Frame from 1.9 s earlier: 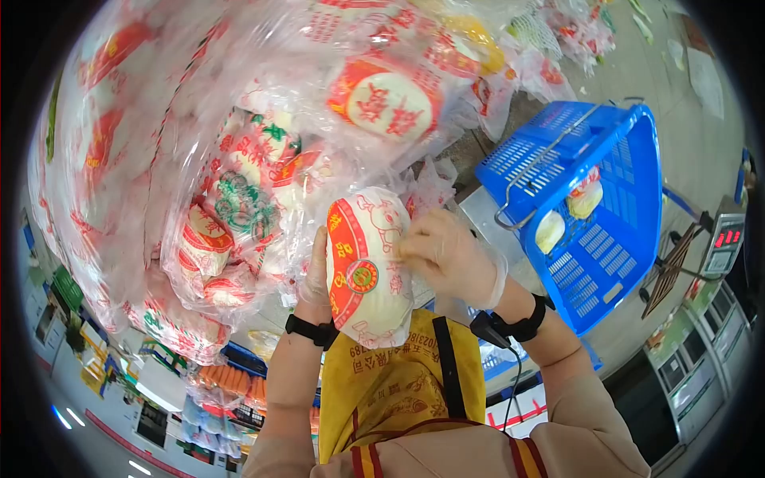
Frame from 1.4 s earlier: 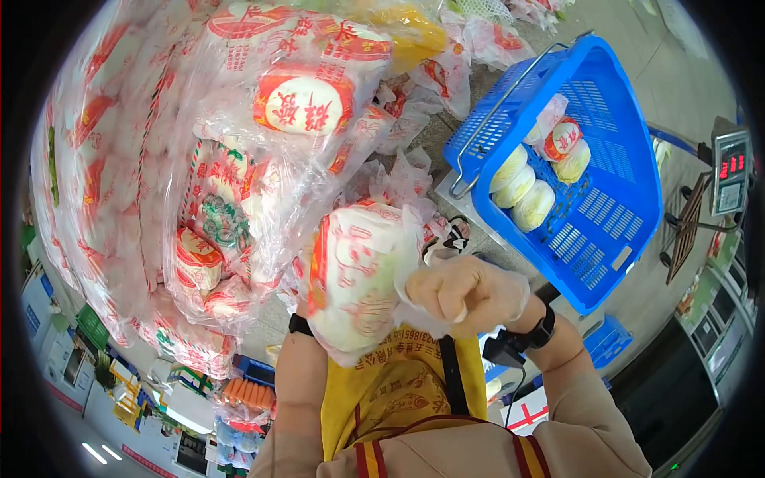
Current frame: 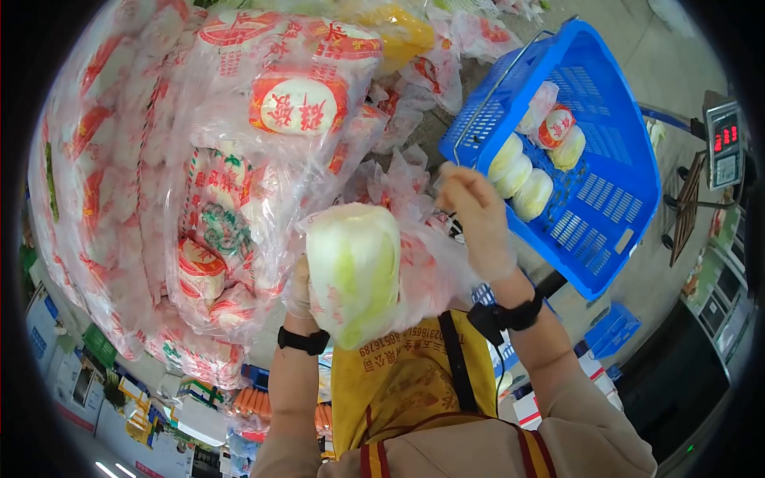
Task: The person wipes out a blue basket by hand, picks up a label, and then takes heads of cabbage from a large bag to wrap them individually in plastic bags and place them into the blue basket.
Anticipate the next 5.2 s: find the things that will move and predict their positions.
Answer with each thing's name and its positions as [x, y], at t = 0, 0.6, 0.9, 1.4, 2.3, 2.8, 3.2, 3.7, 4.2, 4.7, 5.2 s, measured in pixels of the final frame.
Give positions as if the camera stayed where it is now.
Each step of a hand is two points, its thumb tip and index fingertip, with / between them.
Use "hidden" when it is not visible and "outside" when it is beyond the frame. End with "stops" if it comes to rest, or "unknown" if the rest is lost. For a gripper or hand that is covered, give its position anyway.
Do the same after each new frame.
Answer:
large pale green napa cabbage: [353, 274] [441, 285] [498, 249] [603, 227] [550, 207] stops
thin red-printed plastic wrapper: [412, 272] [399, 282] [378, 277] [367, 229] [367, 229] [367, 229] hidden hidden hidden hidden hidden
pale yellow napa cabbage: [256, 191] [256, 191] [256, 191] [256, 191] [256, 191] [256, 191] [250, 209] [233, 223] [232, 250] [282, 266] [320, 279]
thin red-printed plastic wrapper: [253, 189] [253, 189] [253, 189] [253, 189] [253, 189] [253, 189] [247, 205] [230, 222] [230, 251] [271, 266] [348, 298]
left hand: [312, 255]/[349, 236] [415, 275]/[415, 235] [457, 416]/[474, 407] [475, 287]/[473, 270] [437, 271]/[430, 246] [247, 249]/[234, 244] [249, 239]/[252, 235] [226, 235]/[238, 229] [201, 254]/[224, 232] [239, 241]/[273, 227] [278, 252]/[319, 240]
right hand: [445, 190]/[443, 169] [498, 247]/[442, 241] [555, 234]/[507, 214] [633, 223]/[611, 204] [584, 190]/[584, 183] [343, 217]/[332, 204] [251, 194]/[249, 181] [235, 211]/[215, 190] [224, 226]/[225, 205] [280, 259]/[274, 253] [461, 306]/[464, 311]

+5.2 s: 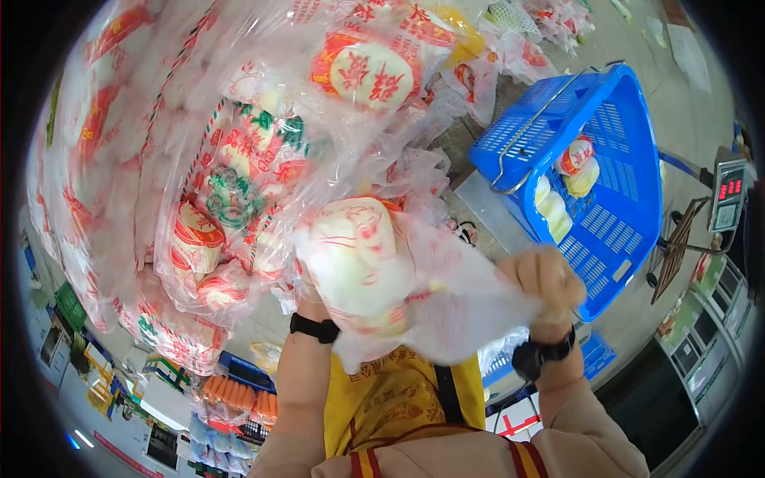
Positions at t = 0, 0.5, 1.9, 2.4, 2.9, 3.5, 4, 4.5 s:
pale yellow napa cabbage: [359, 265] [390, 266] hidden [462, 276] [513, 272] [611, 259] [597, 203] [584, 198]
thin red-printed plastic wrapper: [412, 287] [454, 252] [441, 249] [449, 222] [487, 305] [555, 254] hidden hidden
left hand: [315, 228]/[363, 221] [360, 222]/[405, 222] unknown
right hand: [558, 297]/[554, 304] [553, 251]/[578, 213] [472, 179]/[462, 180] [496, 273]/[476, 220] [560, 267]/[522, 238] [639, 263]/[623, 240] [610, 194]/[610, 198] [592, 202]/[594, 199]

